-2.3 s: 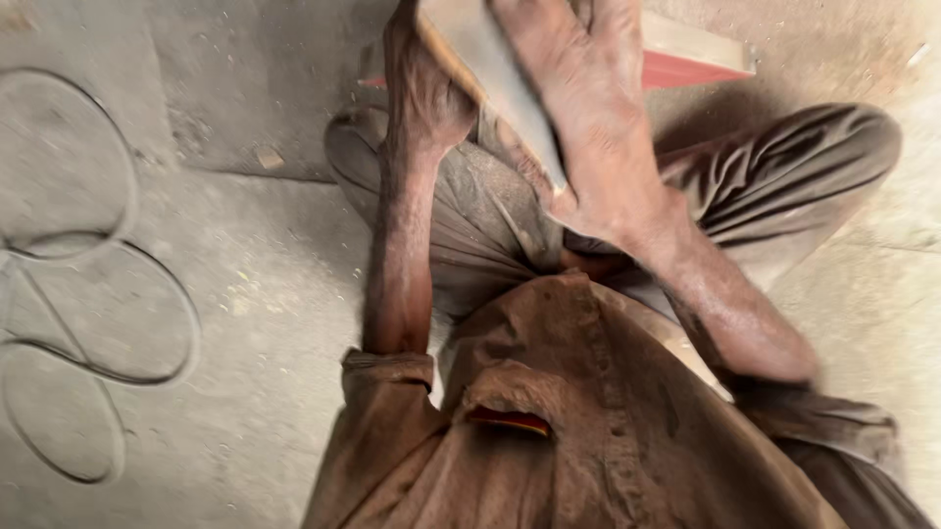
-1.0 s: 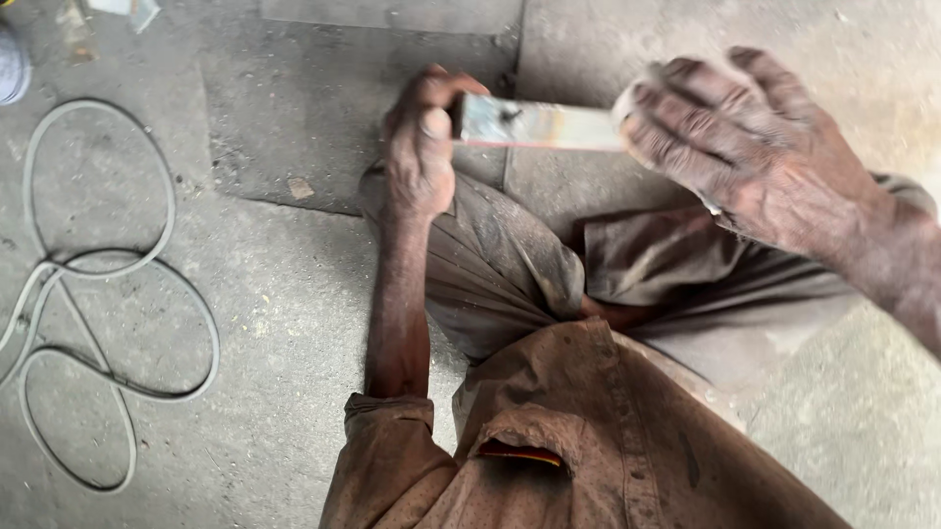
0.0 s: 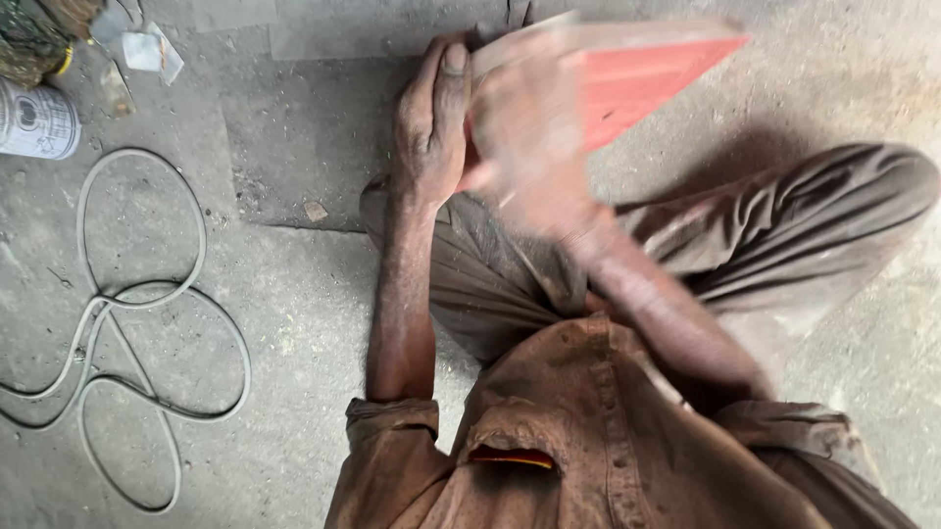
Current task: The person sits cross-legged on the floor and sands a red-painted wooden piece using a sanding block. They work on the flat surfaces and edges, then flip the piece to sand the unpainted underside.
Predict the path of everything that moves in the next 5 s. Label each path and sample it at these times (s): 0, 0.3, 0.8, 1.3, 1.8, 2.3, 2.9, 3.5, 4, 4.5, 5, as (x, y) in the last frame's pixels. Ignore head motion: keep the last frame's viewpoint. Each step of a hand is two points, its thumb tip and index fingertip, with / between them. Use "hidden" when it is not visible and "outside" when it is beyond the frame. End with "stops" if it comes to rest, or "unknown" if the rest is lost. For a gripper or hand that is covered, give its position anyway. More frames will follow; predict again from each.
red-painted rectangular panel: (603, 81) (589, 87) (525, 122) (553, 127) (558, 120) (561, 126) (737, 74) (602, 121) (533, 143) (531, 162) (523, 188)
folded sandpaper pad: (522, 59) (462, 87) (555, 145) (710, 115) (567, 215) (734, 63) outside (783, 73) (716, 171) (544, 289) (538, 284)
left hand: (457, 60)/(480, 34) (476, 86)/(477, 55) (394, 80)/(426, 88) (394, 93)/(430, 95) (411, 107)/(443, 109) (396, 99)/(425, 106) (523, 80)/(554, 59) (563, 40)/outside (448, 118)/(419, 102) (421, 140)/(417, 121) (413, 161)/(412, 146)
right hand: (490, 156)/(524, 57) (485, 159)/(512, 55) (586, 146)/(588, 98) (688, 119)/(722, 46) (601, 196)/(621, 131) (755, 78)/(720, 62) outside (878, 76)/(816, 25) (710, 182)/(720, 114) (578, 258)/(565, 218) (582, 260)/(575, 222)

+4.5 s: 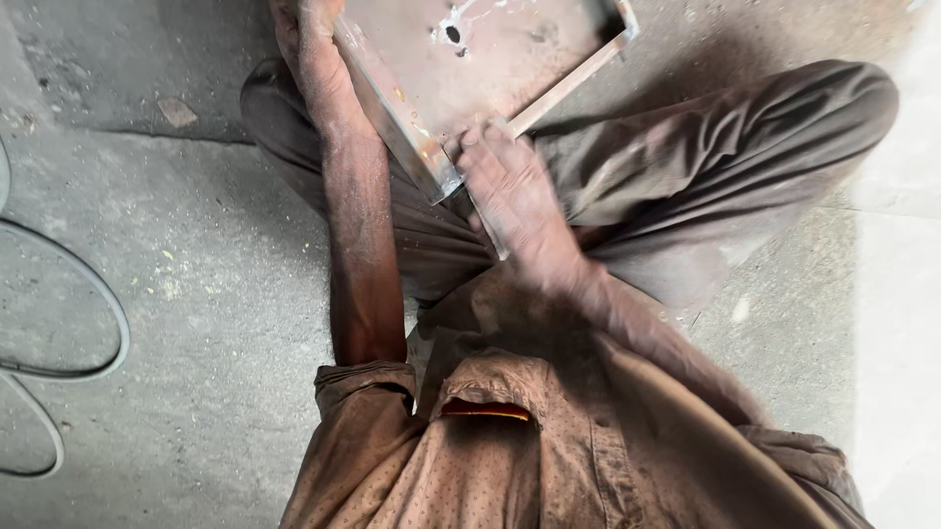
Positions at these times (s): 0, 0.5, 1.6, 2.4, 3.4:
red-painted rectangular panel: (468, 51) (456, 87) (448, 63) (437, 79) (434, 85)
folded sandpaper pad: (485, 213) (477, 206) hidden hidden (526, 139)
left hand: (320, 5)/outside (310, 39)/(306, 15) (305, 16)/(305, 2) (299, 24)/(301, 2) (292, 43)/(285, 25)
right hand: (521, 176)/(513, 129) (524, 178)/(520, 133) (576, 107)/(589, 57) (499, 140)/(516, 90) (539, 160)/(534, 107)

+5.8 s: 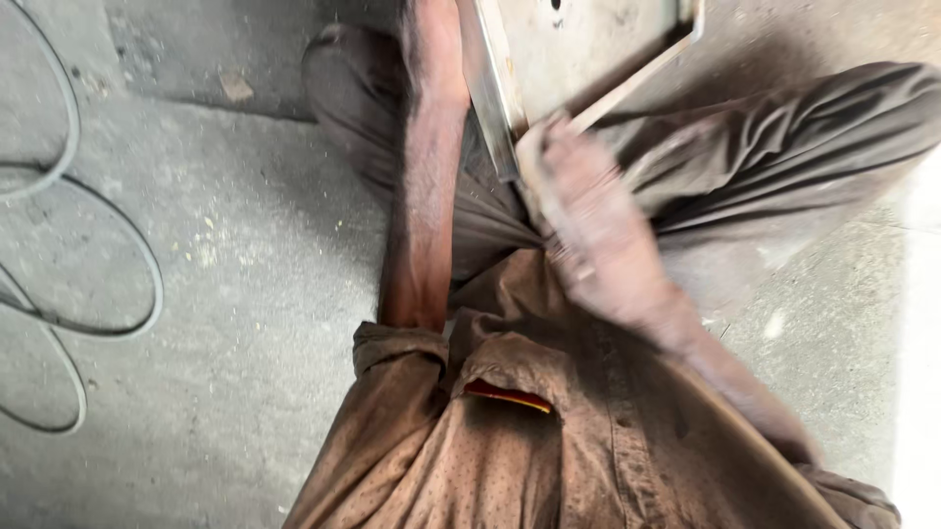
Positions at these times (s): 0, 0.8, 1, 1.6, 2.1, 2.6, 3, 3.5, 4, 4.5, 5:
red-painted rectangular panel: hidden outside outside outside (596, 9) (633, 1) outside (626, 3) (567, 23) (535, 34) (514, 43)
folded sandpaper pad: (532, 176) outside (532, 152) (519, 70) (511, 128) (493, 1) outside outside (531, 214) (510, 198) (719, 99)
right hand: (562, 207)/(546, 144) (528, 107)/outside (515, 149)/(550, 50) (507, 130)/(544, 39) (495, 135)/(536, 46) (472, 109)/outside (492, 84)/outside (519, 120)/outside (505, 226)/(523, 139) (530, 239)/(531, 165) (702, 115)/(734, 57)

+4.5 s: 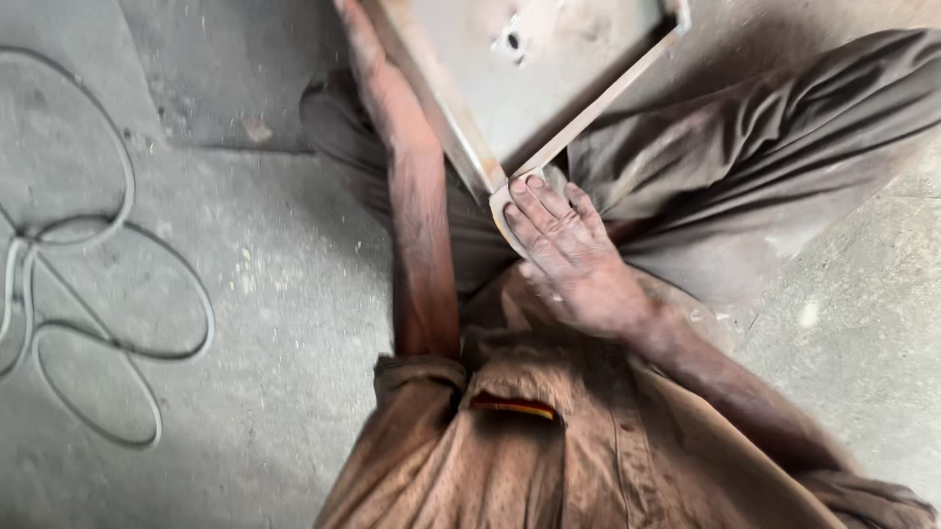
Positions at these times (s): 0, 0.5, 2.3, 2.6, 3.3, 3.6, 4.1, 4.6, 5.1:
red-painted rectangular panel: (522, 47) (503, 57) (487, 90) (487, 86) (481, 84) (479, 84) (477, 83) (484, 80) (483, 67)
folded sandpaper pad: (504, 213) (718, 87) hidden hidden (679, 83) hidden hidden hidden outside
left hand: (342, 23)/outside (397, 42)/(332, 25) (384, 83)/(334, 67) (385, 82)/(334, 64) (381, 80)/(331, 58) (380, 81)/(326, 50) (380, 80)/(328, 58) (382, 75)/(331, 55) (393, 81)/(330, 32)
right hand: (528, 250)/(521, 179) (701, 105)/(730, 42) unknown

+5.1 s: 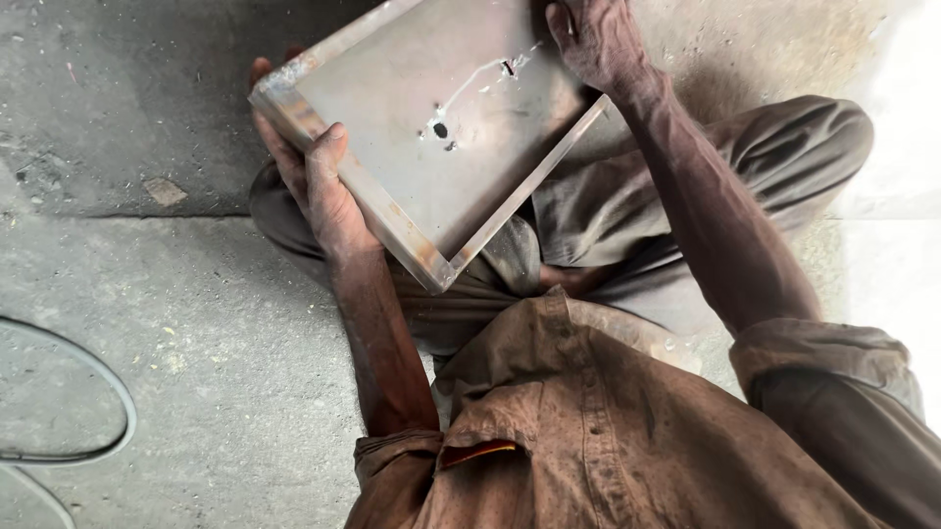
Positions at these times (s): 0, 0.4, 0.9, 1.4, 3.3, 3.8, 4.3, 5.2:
red-painted rectangular panel: (438, 121) (439, 115) (436, 119) (432, 119) (449, 116) (454, 116) (455, 112) (452, 107)
folded sandpaper pad: (556, 29) (553, 16) (588, 51) (572, 37) hidden outside outside (574, 4)
left hand: (343, 145)/(255, 86) (346, 141)/(259, 79) (342, 136)/(255, 78) (335, 138)/(254, 82) (368, 143)/(276, 93) (374, 147)/(283, 89) (370, 135)/(286, 105) (372, 127)/(287, 88)
right hand: (565, 38)/(565, 12) (566, 31)/outside (586, 57)/(576, 18) (597, 70)/(588, 28) outside outside outside outside

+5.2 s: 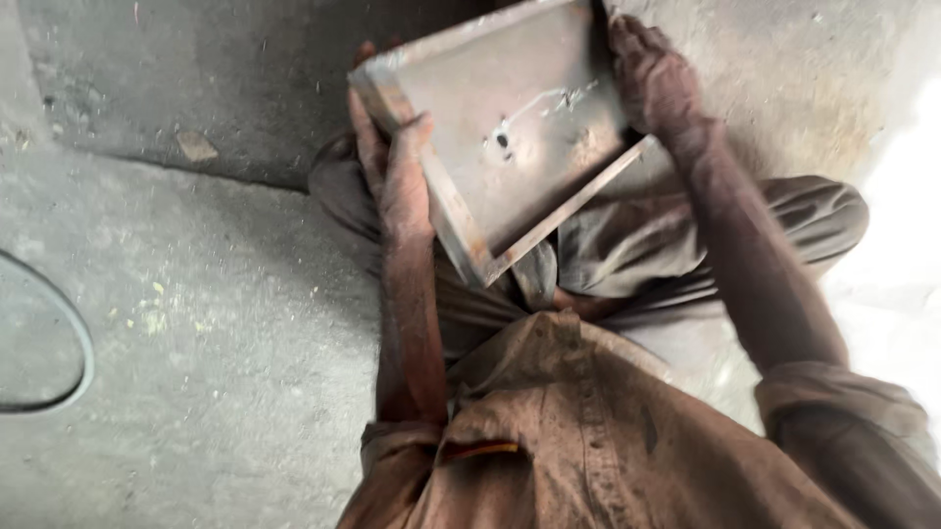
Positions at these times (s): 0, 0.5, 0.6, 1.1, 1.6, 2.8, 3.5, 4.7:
red-painted rectangular panel: (500, 129) (503, 135) (510, 133) (518, 124) (508, 128) (503, 134) (518, 129) (581, 174)
folded sandpaper pad: (617, 66) (566, 46) (556, 42) (440, 39) (563, 37) (471, 78) (490, 52) hidden
left hand: (425, 131)/(350, 79) (410, 109)/(371, 88) (410, 107)/(372, 83) (379, 98)/(391, 67) (361, 106)/(385, 60) (365, 104)/(378, 83) (423, 101)/(387, 64) (531, 199)/(504, 115)

